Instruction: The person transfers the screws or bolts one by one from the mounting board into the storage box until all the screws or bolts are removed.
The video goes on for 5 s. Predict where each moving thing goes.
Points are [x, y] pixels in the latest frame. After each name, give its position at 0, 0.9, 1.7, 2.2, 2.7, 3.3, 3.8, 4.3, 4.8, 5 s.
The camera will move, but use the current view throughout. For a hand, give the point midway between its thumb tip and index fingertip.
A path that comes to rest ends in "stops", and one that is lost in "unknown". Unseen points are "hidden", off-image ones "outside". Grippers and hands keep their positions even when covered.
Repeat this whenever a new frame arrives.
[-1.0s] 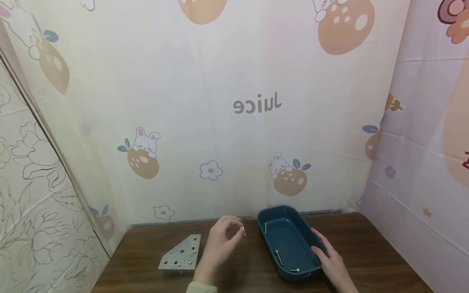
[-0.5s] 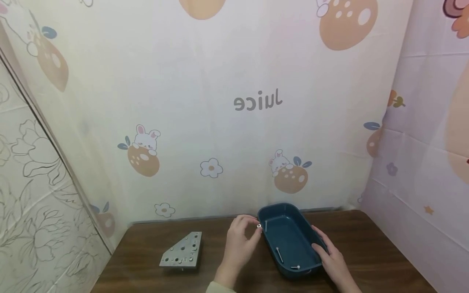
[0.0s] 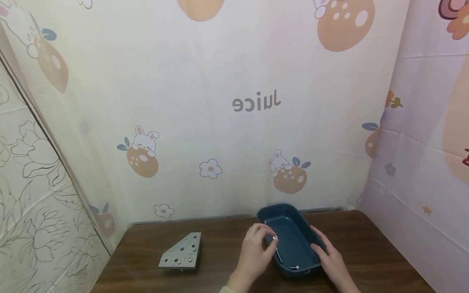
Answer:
silver hex bolt: [275, 238] [284, 246] [284, 249] [284, 250] [284, 251] [284, 252] [291, 258] stops
left hand: [284, 240] [293, 250] [293, 252] [293, 254] stops

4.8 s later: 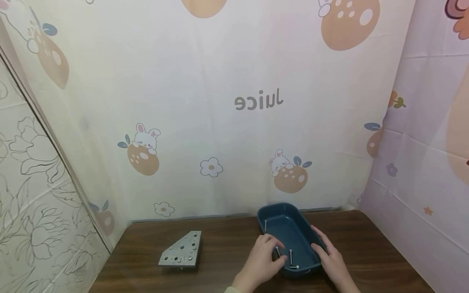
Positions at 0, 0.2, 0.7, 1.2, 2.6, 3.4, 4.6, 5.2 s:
left hand: [294, 256] [294, 257] [294, 258] [289, 260] [250, 254] [216, 248] [198, 251] [197, 257]

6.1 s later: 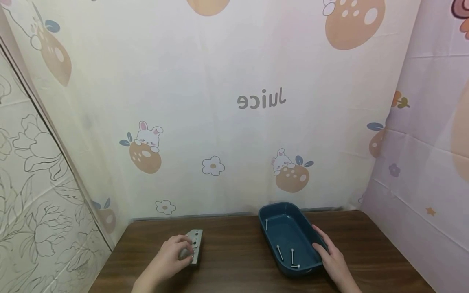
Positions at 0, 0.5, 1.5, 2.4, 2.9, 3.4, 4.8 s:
silver hex bolt: hidden hidden hidden [192, 253] [193, 252] [193, 250] [201, 236]
left hand: [198, 260] [198, 260] [198, 259] [197, 259] [198, 258] [199, 254] [208, 237]

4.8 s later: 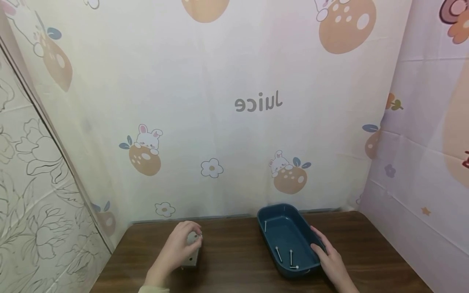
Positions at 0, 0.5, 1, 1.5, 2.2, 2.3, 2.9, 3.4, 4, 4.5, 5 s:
silver hex bolt: [200, 238] [210, 233] [221, 229] [233, 227] [253, 234] [255, 235] [267, 236] [272, 233] [279, 234] [282, 236] [284, 238]
left hand: [206, 239] [217, 236] [227, 232] [240, 230] [261, 237] [263, 238] [275, 238] [280, 235] [288, 235] [291, 239] [293, 240]

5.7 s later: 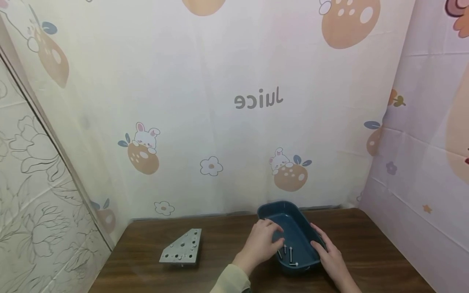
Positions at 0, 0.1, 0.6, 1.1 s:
left hand: [292, 239] [291, 239] [290, 239] [281, 242]

